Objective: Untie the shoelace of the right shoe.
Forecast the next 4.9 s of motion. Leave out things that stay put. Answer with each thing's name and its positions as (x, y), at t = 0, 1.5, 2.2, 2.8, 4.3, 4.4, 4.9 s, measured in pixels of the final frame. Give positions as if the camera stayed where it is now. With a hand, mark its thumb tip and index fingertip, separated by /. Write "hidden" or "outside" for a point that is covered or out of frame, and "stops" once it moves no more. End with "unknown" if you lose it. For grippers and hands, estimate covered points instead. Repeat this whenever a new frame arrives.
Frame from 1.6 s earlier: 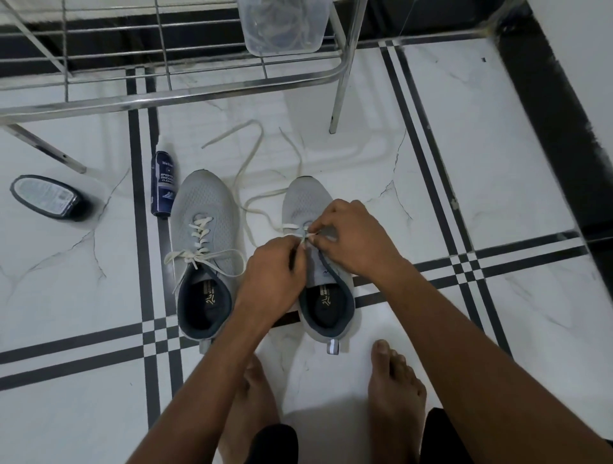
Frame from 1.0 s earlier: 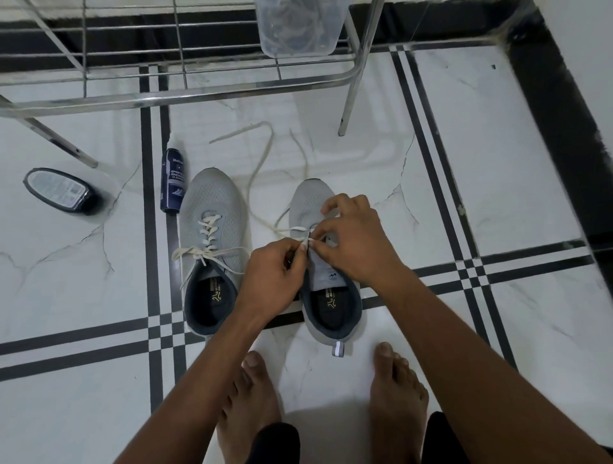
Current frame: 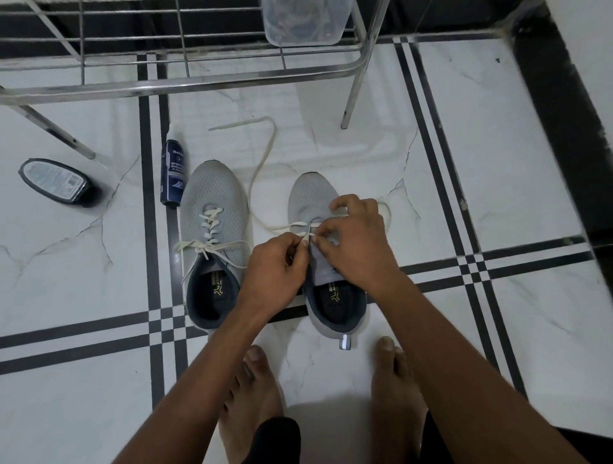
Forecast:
grey sneaker: (326, 256) (327, 247) (327, 250) (327, 251) (335, 253) (336, 253) (344, 249)
white shoelace: (283, 222) (295, 203) (287, 191) (279, 189) (274, 178) (280, 188) (296, 217)
left hand: (305, 241)/(307, 254) (285, 204)/(288, 207) (301, 211)/(294, 197) (306, 214)/(298, 219) (268, 202)/(272, 202) (281, 215)/(282, 188) (277, 224)/(277, 222)
right hand: (315, 238)/(315, 236) (313, 256)/(340, 236) (313, 259)/(340, 239) (312, 260)/(340, 240) (318, 261)/(348, 243) (320, 258)/(350, 241) (325, 254)/(357, 235)

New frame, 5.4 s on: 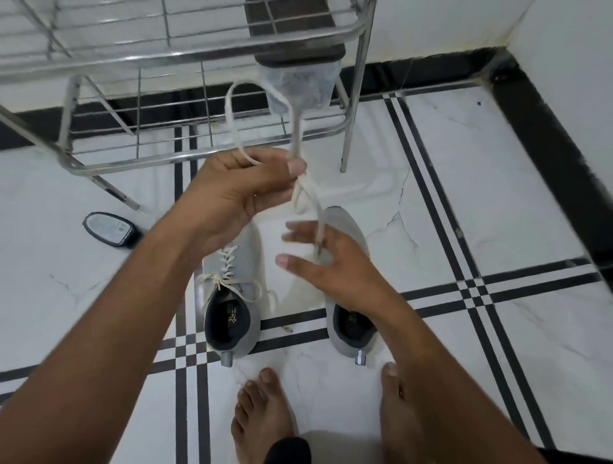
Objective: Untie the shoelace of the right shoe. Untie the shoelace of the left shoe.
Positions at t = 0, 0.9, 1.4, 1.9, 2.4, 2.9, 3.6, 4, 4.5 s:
white shoelace: (295, 167) (436, 214) (443, 227) stops
white shoelace: (226, 275) (226, 275) (226, 275) (226, 275) (234, 275) (221, 273) (222, 272) (228, 274) (227, 259)
left hand: (293, 174)/(294, 168) (456, 238)/(452, 211) (381, 269)/(364, 243) (286, 287)/(276, 271) (229, 296)/(224, 280) (122, 252)/(123, 254) (160, 261)/(159, 260) (230, 289)/(231, 282) (220, 271)/(220, 270)
right hand: (280, 260)/(288, 229) (464, 201)/(451, 204) (458, 250)/(459, 239) (366, 265)/(370, 252) (247, 319)/(275, 286) (224, 329)/(276, 281) (229, 332)/(281, 289) (244, 284)/(243, 279) (246, 277)/(246, 278)

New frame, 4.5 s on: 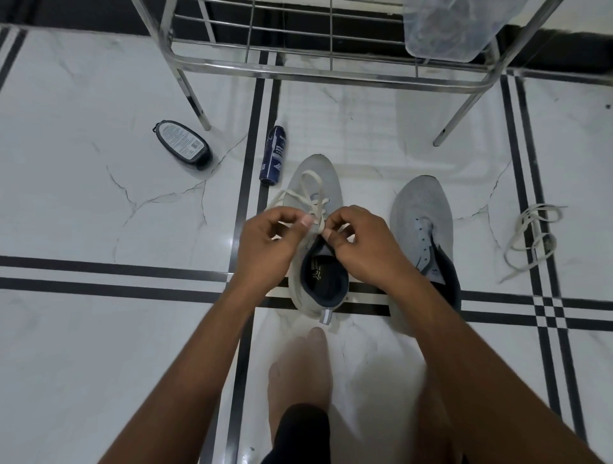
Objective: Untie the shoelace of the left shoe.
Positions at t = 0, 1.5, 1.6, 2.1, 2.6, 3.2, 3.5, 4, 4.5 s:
grey sneaker: (317, 237) (317, 237) (317, 237) (316, 236) (316, 239) (318, 237) (317, 236) (329, 242) (330, 243)
white shoelace: (312, 206) (314, 211) (315, 212) (320, 216) (317, 222) (317, 217) (318, 214) (323, 223) (332, 225)
left hand: (306, 217)/(306, 216) (295, 217)/(292, 221) (309, 225)/(310, 220) (301, 233)/(300, 238) (294, 231)/(298, 234) (290, 216)/(287, 214) (298, 223)/(302, 228) (288, 238)/(293, 245) (317, 237)/(321, 234)
right hand: (325, 231)/(325, 232) (322, 235)/(321, 233) (321, 236)/(321, 234) (332, 226)/(329, 230) (326, 234)/(327, 236) (332, 225)/(328, 240) (336, 205)/(331, 237) (332, 225)/(328, 235) (338, 217)/(336, 226)

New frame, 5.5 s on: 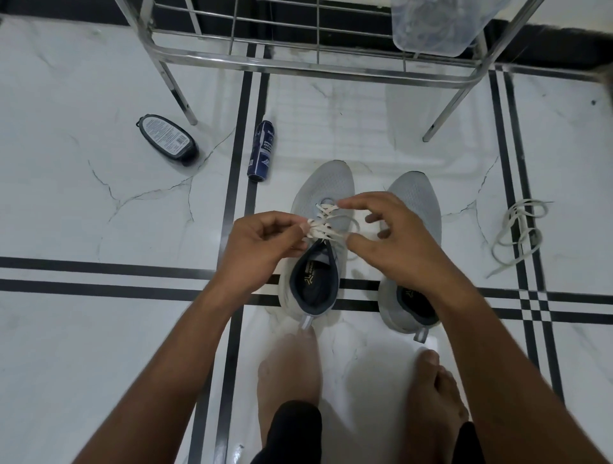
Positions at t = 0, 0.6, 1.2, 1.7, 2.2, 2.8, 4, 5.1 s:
left hand: (301, 228)/(304, 224) (287, 223)/(305, 226) (287, 234)/(299, 228) (253, 185)/(255, 201) (318, 247)/(316, 240) (285, 233)/(289, 217) (290, 240)/(294, 243) (295, 226)/(284, 203)
right hand: (347, 236)/(339, 206) (358, 214)/(354, 220) (332, 221)/(330, 220) (416, 190)/(418, 205) (326, 244)/(331, 246) (337, 232)/(336, 239) (350, 239)/(347, 241) (349, 242)/(343, 250)

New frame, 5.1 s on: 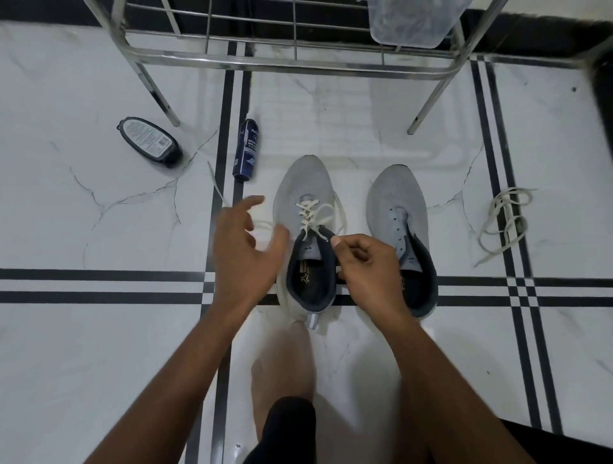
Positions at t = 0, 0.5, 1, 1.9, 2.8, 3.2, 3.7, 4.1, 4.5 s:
left hand: (281, 223)/(269, 201) (265, 205)/(260, 208) (311, 234)/(303, 218) (308, 285)/(299, 292) (295, 241)/(297, 240) (292, 242)/(293, 242) (291, 241)/(293, 242) (294, 241)/(292, 244) (287, 241)/(288, 245)
right hand: (336, 238)/(331, 245) (338, 237)/(332, 246) (338, 237)/(331, 243) (313, 222)/(308, 220) (356, 200)/(357, 204) (322, 223)/(323, 225) (317, 223)/(318, 223) (317, 227)/(315, 215) (362, 197)/(359, 199)

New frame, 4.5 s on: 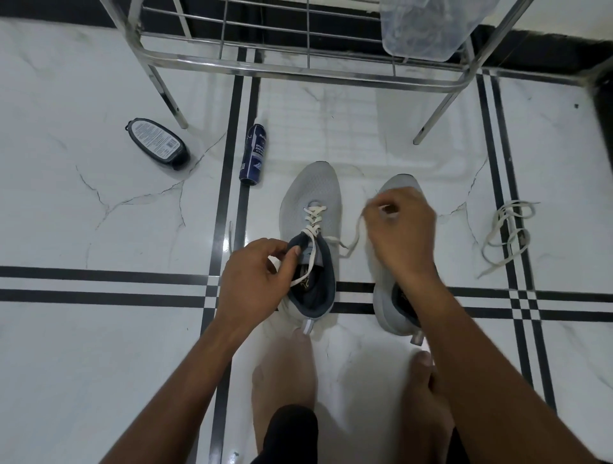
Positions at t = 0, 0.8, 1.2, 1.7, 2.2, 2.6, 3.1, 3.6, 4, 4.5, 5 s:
white shoelace: (319, 228) (311, 224) (312, 224) (318, 221) (316, 216) (318, 220) (308, 216) (310, 217) (305, 224) (315, 221) (317, 220)
left hand: (293, 247)/(293, 251) (235, 240)/(230, 236) (281, 240)/(283, 245) (302, 223)/(301, 231) (319, 241)/(311, 247) (305, 222)/(303, 227) (327, 241)/(324, 242) (318, 244)/(316, 245) (223, 212)/(218, 227) (311, 236)/(313, 238) (293, 241)/(295, 244)
right hand: (370, 205)/(366, 208) (327, 248)/(325, 242) (349, 243)/(338, 256) (352, 242)/(343, 248) (348, 244)/(339, 245) (349, 244)/(340, 248) (349, 244)/(339, 246) (349, 244)/(339, 245) (356, 244)/(348, 249) (325, 233)/(326, 229) (318, 239)/(318, 229)

